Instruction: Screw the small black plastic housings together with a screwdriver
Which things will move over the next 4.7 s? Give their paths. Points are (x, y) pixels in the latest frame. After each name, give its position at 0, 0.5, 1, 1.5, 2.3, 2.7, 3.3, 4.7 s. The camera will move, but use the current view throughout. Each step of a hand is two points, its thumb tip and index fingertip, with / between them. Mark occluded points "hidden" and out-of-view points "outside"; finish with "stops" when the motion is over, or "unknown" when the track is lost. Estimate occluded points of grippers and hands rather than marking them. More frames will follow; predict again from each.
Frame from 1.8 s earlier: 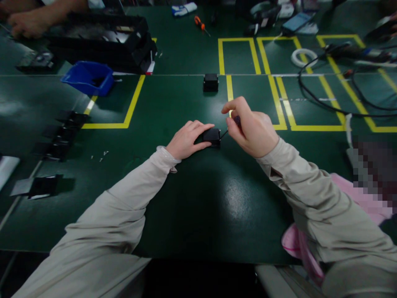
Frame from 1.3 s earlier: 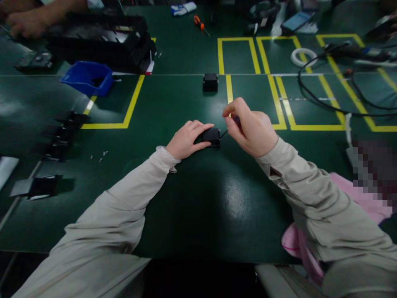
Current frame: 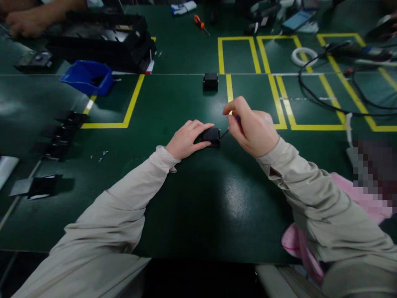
right hand: (231, 119)/(225, 115) (227, 120)/(226, 118) (229, 120)/(225, 117) (230, 119)/(224, 115) (230, 120)/(226, 118) (224, 123)/(225, 122) (227, 119)/(226, 118) (221, 125)/(224, 124)

